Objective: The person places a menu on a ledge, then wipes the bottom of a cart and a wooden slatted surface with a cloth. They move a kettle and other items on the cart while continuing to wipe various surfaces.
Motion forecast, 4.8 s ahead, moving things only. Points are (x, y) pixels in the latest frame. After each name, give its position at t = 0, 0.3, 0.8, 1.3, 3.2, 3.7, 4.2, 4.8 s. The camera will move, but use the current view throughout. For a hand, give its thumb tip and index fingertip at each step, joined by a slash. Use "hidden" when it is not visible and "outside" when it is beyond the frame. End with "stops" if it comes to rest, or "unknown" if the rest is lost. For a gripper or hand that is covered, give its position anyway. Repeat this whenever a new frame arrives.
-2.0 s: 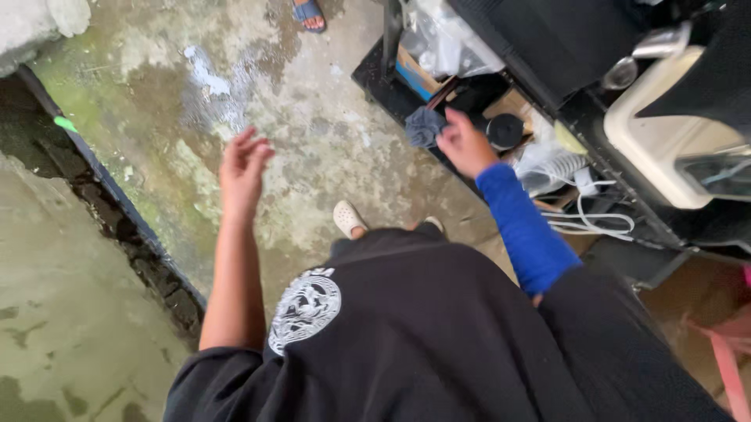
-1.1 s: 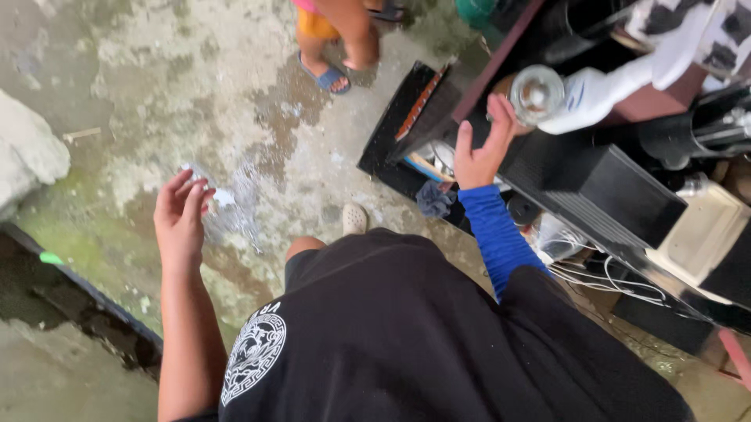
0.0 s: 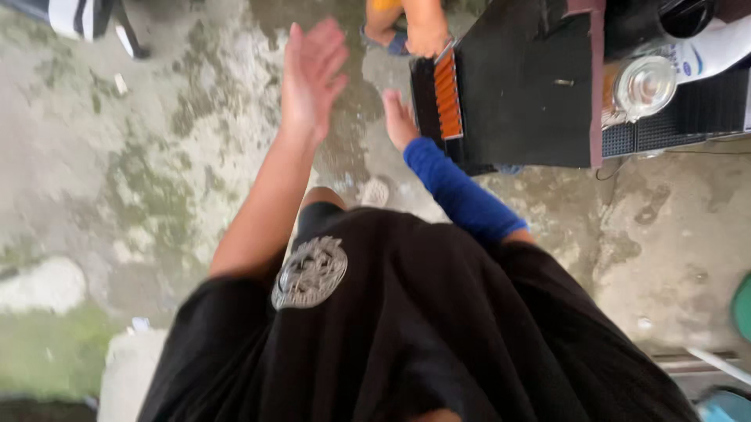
black wooden cart: (575, 88) (575, 88) (575, 88) (575, 88) (490, 91) (486, 77) (494, 64) (496, 50)
left hand: (306, 55)/(336, 40) (348, 121)/(350, 81) (328, 47)/(331, 22) outside outside outside outside outside
right hand: (352, 124)/(349, 101) (427, 64)/(376, 65) (580, 247)/(568, 223) (605, 229)/(595, 202) unknown

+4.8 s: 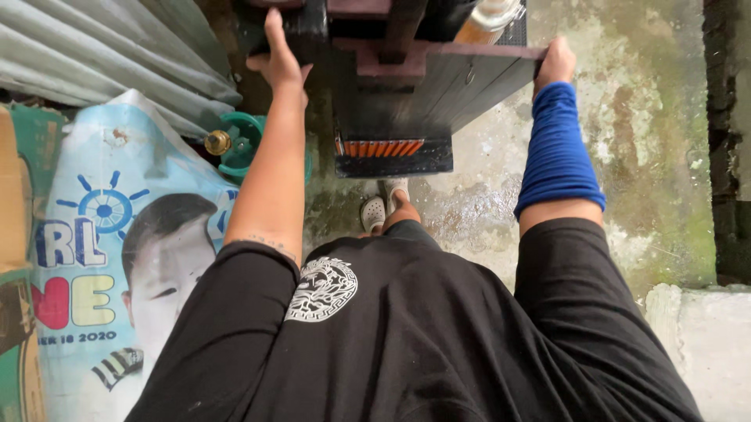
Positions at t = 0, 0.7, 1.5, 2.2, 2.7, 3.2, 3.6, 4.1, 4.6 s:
black wooden cart: (399, 64) (389, 46) (413, 54) stops
left hand: (274, 19)/(245, 49) (248, 30)/(238, 48) (409, 191)/(411, 194) (737, 14)/(727, 35) outside outside (733, 50)/(689, 59) (651, 118)/(634, 112) (505, 275)/(480, 285)
right hand: (558, 36)/(550, 42) (526, 60)/(511, 72) (711, 158)/(662, 135) outside outside (750, 68)/(691, 67) outside (659, 152)/(649, 143) (662, 219)/(653, 221)

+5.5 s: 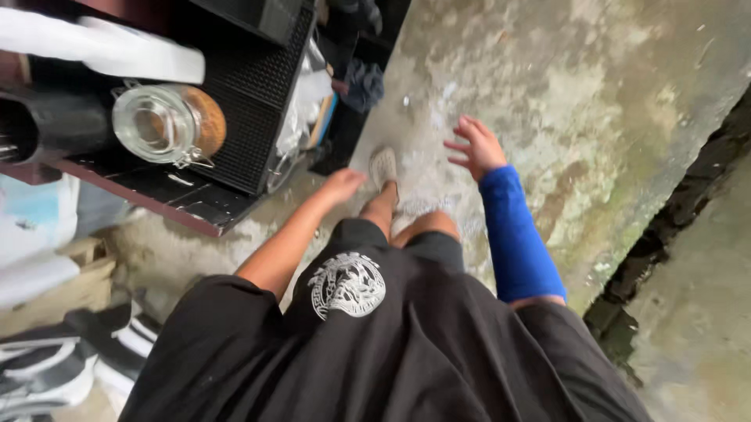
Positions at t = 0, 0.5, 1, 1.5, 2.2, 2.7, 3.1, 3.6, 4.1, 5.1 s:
black electric kettle: hidden outside (371, 5) (529, 109) (617, 408) outside outside outside outside outside
left hand: (365, 179)/(364, 181) (376, 161)/(375, 158) (397, 189)/(393, 191) (425, 168)/(420, 164) (519, 271)/(515, 259) outside outside outside outside outside
right hand: (464, 126)/(460, 119) (375, 39)/(389, 27) (386, 46)/(392, 40) (512, 150)/(518, 155) (551, 380)/(550, 375) outside outside outside outside outside

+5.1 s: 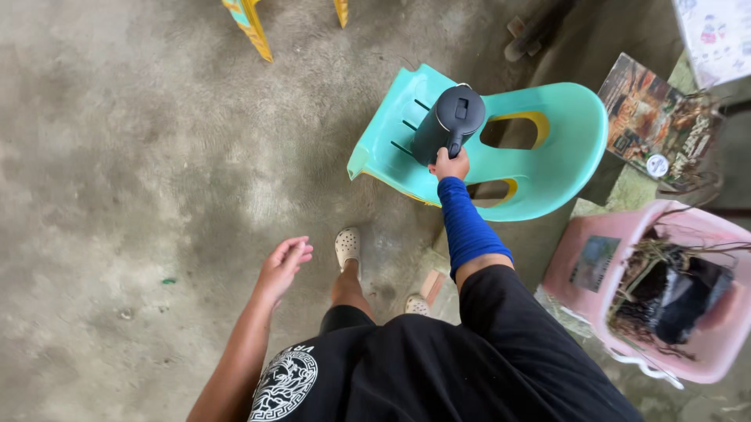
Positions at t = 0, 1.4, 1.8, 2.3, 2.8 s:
left hand: (299, 243)/(305, 238) outside outside outside outside
right hand: (442, 147)/(447, 146) outside outside outside outside

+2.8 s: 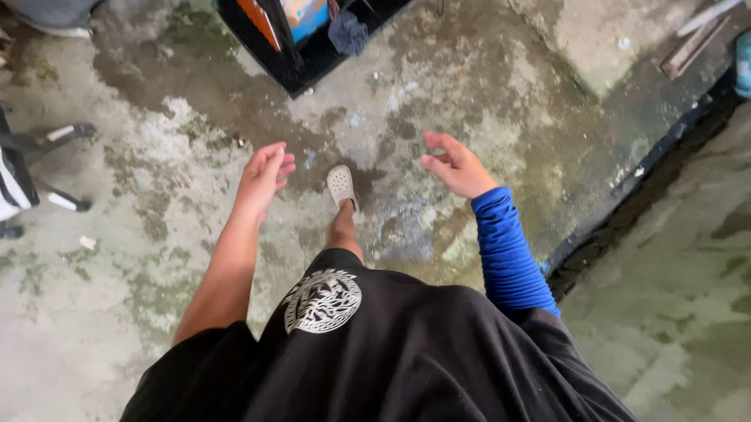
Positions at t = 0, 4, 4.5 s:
black wooden cart: (311, 35) outside outside
left hand: (279, 152)/(285, 147) outside outside
right hand: (425, 161)/(426, 136) outside outside

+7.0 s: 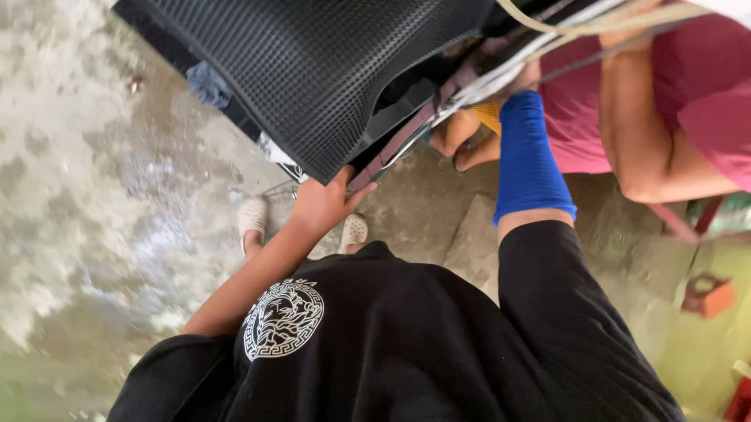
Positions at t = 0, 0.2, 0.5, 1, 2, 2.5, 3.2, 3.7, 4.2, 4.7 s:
black wooden cart: (352, 70) (411, 50) (400, 32) (361, 21) (193, 78) (127, 90) outside outside outside (14, 171)
left hand: (372, 185)/(350, 170) (377, 181)/(360, 162) (388, 166)/(366, 154) (363, 156)/(360, 164) (132, 193)/(154, 208) outside/(18, 200) outside outside outside outside
right hand: (528, 26)/(514, 27) outside outside outside (392, 103)/(383, 89) (327, 142)/(325, 123) (169, 198)/(185, 158) (99, 207)/(121, 162) (161, 209)/(178, 167) (249, 217)/(241, 178)

